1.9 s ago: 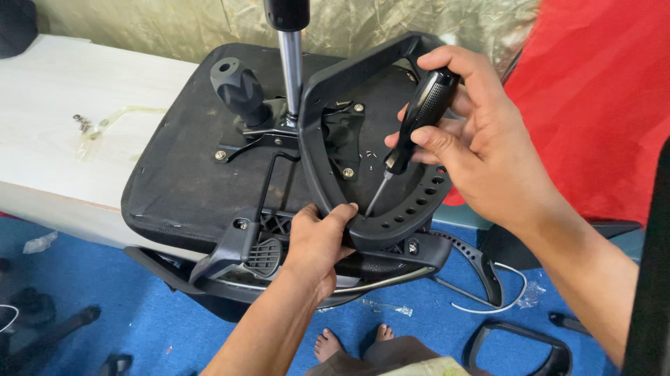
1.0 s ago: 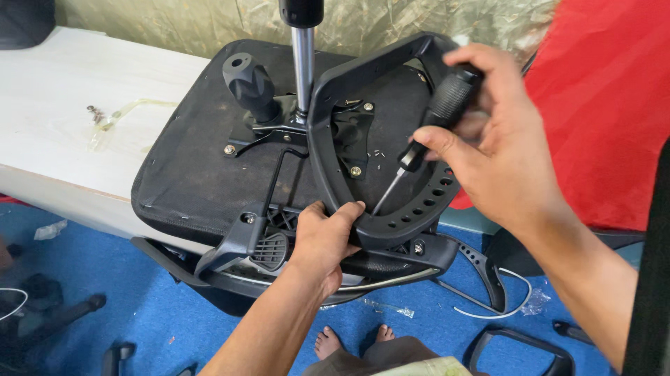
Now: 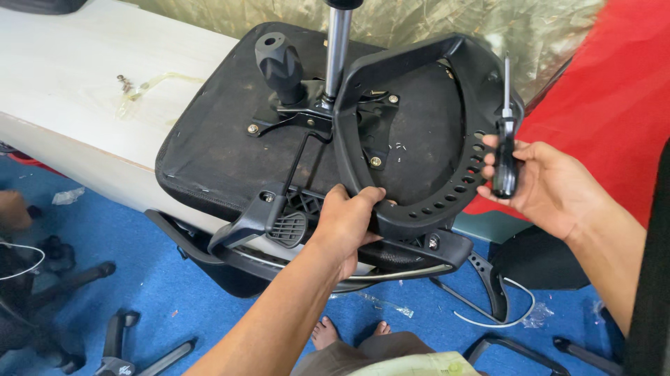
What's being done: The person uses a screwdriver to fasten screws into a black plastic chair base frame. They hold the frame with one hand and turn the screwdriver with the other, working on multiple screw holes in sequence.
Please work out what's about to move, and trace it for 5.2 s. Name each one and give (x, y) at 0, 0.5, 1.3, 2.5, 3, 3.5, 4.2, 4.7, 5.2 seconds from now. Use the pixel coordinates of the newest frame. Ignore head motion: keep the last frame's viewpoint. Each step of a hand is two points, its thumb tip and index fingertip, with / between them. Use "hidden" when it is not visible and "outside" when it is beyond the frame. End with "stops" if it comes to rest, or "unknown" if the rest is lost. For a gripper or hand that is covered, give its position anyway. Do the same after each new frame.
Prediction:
black-handled screwdriver: (506, 134) (524, 159) (524, 157) (515, 176) (536, 169) (527, 178) (530, 184) (525, 184) (532, 182)
black plastic loop frame with a row of holes: (461, 188) (472, 179) (486, 173) (487, 175) (487, 185) (477, 190) stops
left hand: (379, 188)/(372, 191) (373, 187)/(367, 185) (416, 200)/(405, 199) (417, 175)/(401, 172) (399, 179)/(394, 175) (396, 181)/(389, 177) (399, 189)/(394, 180) (403, 186)/(400, 185) (400, 178)/(402, 186)
right hand: (520, 152)/(493, 147) (495, 159)/(497, 153) (497, 163)/(496, 140) (488, 176)/(486, 160) (507, 177)/(523, 144) (499, 192)/(509, 156) (500, 195)/(520, 155) (497, 192)/(503, 162) (500, 193)/(511, 161)

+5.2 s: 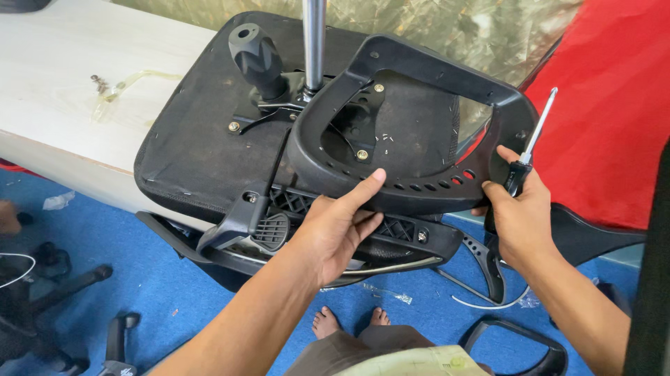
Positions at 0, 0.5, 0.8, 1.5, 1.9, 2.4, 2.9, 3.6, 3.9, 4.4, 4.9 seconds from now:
black-handled screwdriver: (518, 171) (516, 175) (523, 169) (533, 163) (540, 157) (547, 144) (495, 160) (465, 129) (403, 136) (391, 137) (393, 139)
black plastic loop frame with a row of holes: (461, 183) (460, 184) (463, 178) (463, 178) (464, 175) (464, 167) (429, 185) (439, 203) (434, 210) (436, 209) (440, 208)
left hand: (377, 176)/(383, 183) (421, 186)/(412, 186) (411, 206)/(369, 186) (414, 239)/(379, 215) (420, 239)/(384, 209) (417, 232)/(381, 189) (382, 257)/(350, 226) (404, 260)/(354, 224) (409, 257)/(356, 225) (410, 259)/(362, 233) (411, 264)/(365, 241)
right hand: (486, 184)/(497, 150) (483, 185)/(498, 149) (489, 179)/(512, 134) (495, 175)/(520, 121) (499, 167)/(524, 113) (502, 161)/(530, 100) (461, 179)/(474, 126) (454, 146)/(453, 136) (402, 158)/(406, 148) (398, 155)/(396, 141) (393, 155)/(397, 143)

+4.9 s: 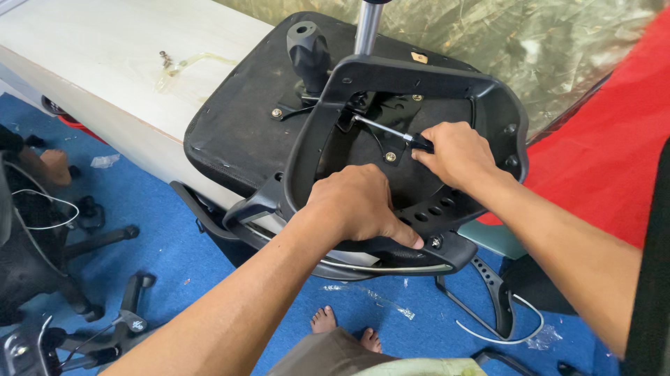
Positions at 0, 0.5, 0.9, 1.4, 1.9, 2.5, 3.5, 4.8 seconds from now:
black-handled screwdriver: (416, 140) (422, 178) (415, 183) (412, 184) (416, 185) (418, 185) (503, 115) (497, 130)
black plastic loop frame with a row of holes: (450, 206) (485, 145) (482, 149) (480, 151) (484, 150) (484, 154) (453, 192) (452, 192)
left hand: (413, 253)/(373, 228) (410, 250)/(367, 216) (409, 250)/(385, 220) (406, 250)/(384, 221) (408, 251)/(384, 221) (408, 252)/(388, 219) (408, 252)/(376, 221) (407, 251)/(374, 222)
right hand: (414, 156)/(420, 145) (405, 202)/(413, 207) (399, 202)/(420, 200) (398, 205)/(406, 201) (400, 209)/(402, 209) (402, 205)/(408, 209) (532, 105)/(569, 41) (519, 116)/(565, 29)

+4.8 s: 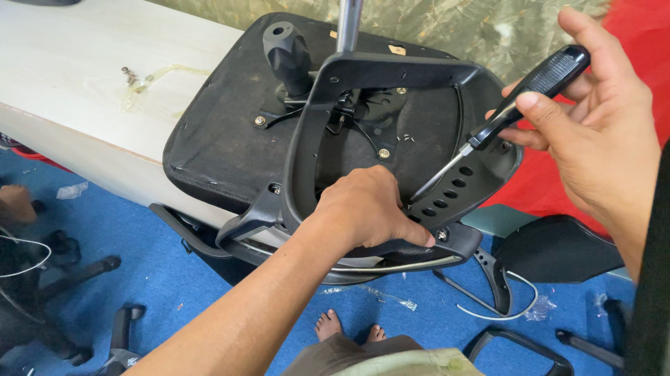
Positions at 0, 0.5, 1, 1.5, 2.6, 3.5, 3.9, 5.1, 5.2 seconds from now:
black-handled screwdriver: (502, 119) (484, 114) (485, 115) (495, 111) (498, 111) (440, 179) (439, 176) (433, 188) (429, 186)
black plastic loop frame with a row of holes: (463, 185) (462, 185) (462, 184) (463, 184) (464, 183) (491, 139) stops
left hand: (426, 249)/(385, 222) (425, 250)/(387, 221) (424, 251)/(399, 203) (425, 251)/(401, 208) (399, 209)/(406, 201) (398, 207)/(392, 204) (413, 218)/(402, 209) (430, 255)/(387, 228) (429, 255)/(389, 228)
right hand: (525, 104)/(564, 15) (502, 104)/(530, 8) (502, 98)/(528, 9) (514, 92)/outside (518, 89)/(550, 2) (410, 197)/(412, 202) (416, 196)/(413, 199) (410, 207)/(418, 205) (407, 206)/(420, 205)

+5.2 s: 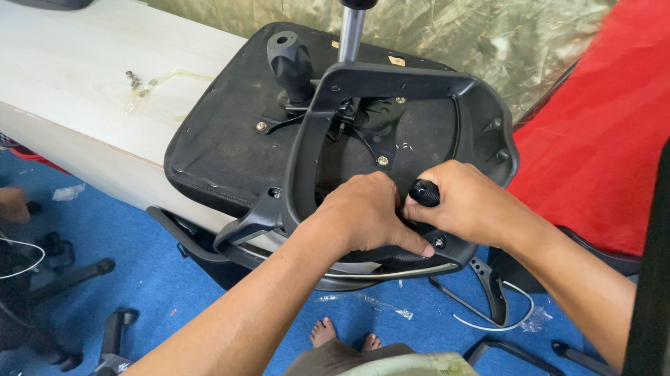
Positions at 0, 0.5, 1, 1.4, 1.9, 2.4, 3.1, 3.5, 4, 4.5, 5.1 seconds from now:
black-handled screwdriver: (425, 193) (433, 194) (499, 184) (518, 118) (496, 132) (495, 133) (499, 132) (500, 131) (493, 135) (492, 134) (501, 136)
black plastic loop frame with a row of holes: (486, 148) (487, 149) (458, 194) stops
left hand: (423, 260)/(385, 233) (424, 259)/(383, 231) (422, 262)/(388, 223) (421, 256)/(388, 224) (420, 256)/(389, 224) (409, 216)/(397, 215) (404, 215)/(398, 213) (403, 213)/(399, 211) (400, 212)/(399, 214) stops
right hand: (403, 212)/(416, 211) (409, 216)/(412, 212) (476, 165)/(463, 154) (543, 87)/(573, 26) (517, 106)/(543, 56) (514, 109)/(542, 57) (520, 106)/(553, 51) (521, 106)/(554, 50) (513, 112)/(544, 54) (514, 112)/(540, 52) (528, 121)/(553, 58)

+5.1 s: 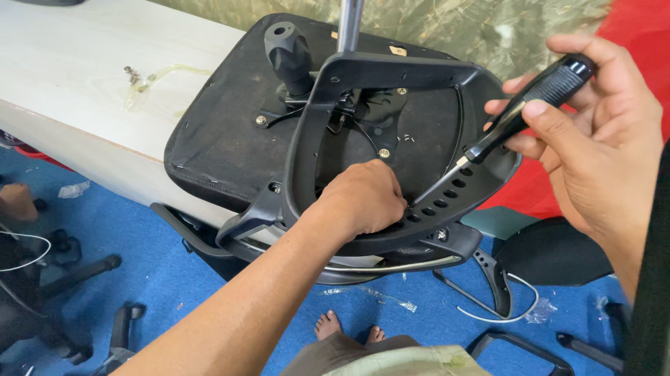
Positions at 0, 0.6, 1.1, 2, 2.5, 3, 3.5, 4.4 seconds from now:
black-handled screwdriver: (505, 125) (489, 122) (492, 124) (485, 125) (476, 120) (472, 130) (467, 126) (458, 127)
left hand: (398, 208)/(400, 205) (423, 250)/(379, 223) (419, 249)/(389, 224) (421, 253)/(386, 229) (417, 255)/(383, 227) (418, 257)/(387, 232) (415, 255)/(381, 230) (419, 257)/(382, 233)
right hand: (533, 109)/(558, 43) (513, 103)/(539, 30) (525, 93)/(528, 31) (519, 91)/(513, 38) (506, 88)/(502, 33) (476, 104)/(496, 36) (490, 105)/(500, 45) (470, 95)/(484, 30)

